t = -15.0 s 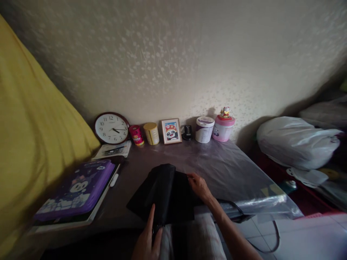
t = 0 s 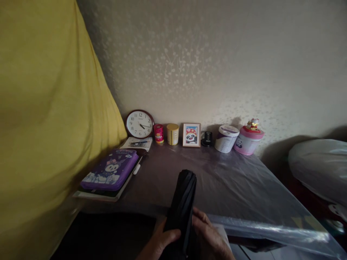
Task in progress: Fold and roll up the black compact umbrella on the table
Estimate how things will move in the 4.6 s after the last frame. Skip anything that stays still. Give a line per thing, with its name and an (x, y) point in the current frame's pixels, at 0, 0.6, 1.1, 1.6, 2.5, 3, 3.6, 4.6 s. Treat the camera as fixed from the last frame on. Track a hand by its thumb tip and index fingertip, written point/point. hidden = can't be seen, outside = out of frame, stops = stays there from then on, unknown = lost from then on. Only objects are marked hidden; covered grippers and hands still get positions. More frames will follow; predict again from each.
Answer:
black compact umbrella: (181, 210) (173, 209) (171, 207) (172, 209) (176, 209) (177, 208) (179, 207) (182, 203)
left hand: (178, 230)/(183, 220) (172, 220)/(175, 219) (170, 218)/(175, 222) (171, 217)/(175, 221) (176, 230)/(175, 199) (178, 225)/(173, 195) (176, 225)/(171, 197) unknown
right hand: (191, 218)/(189, 211) (186, 231)/(181, 218) (187, 219)/(184, 220) (192, 216)/(188, 216) (183, 213)/(176, 216) (184, 211)/(176, 211) (177, 205)/(174, 205) (188, 174)/(195, 168)

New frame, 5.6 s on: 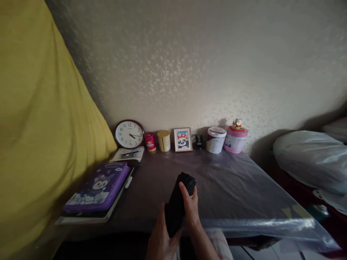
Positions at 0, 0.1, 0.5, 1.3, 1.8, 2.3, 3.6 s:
black compact umbrella: (177, 207) (177, 207) (173, 210) (168, 207) (167, 207) hidden (158, 207)
left hand: (179, 226)/(164, 204) (179, 228)/(169, 205) (176, 219)/(173, 215) (171, 220)/(164, 206) (168, 220)/(160, 206) unknown
right hand: (181, 183)/(185, 182) (182, 182)/(185, 182) (188, 186)/(188, 182) (166, 203)/(158, 198) (164, 201)/(157, 203) (184, 197)/(185, 207) (191, 196)/(189, 198)

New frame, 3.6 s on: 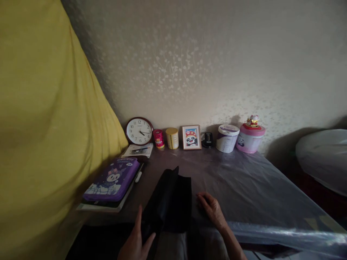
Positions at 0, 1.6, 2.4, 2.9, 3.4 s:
black compact umbrella: (165, 204) (122, 166) (174, 196) (176, 196) (180, 197)
left hand: (150, 228)/(142, 209) (125, 215)/(120, 214) (169, 218)/(166, 214) (173, 221)/(173, 219) unknown
right hand: (199, 196)/(197, 197) (199, 196)/(197, 196) (206, 198)/(203, 194) (205, 196)/(203, 194) (210, 191)/(208, 191)

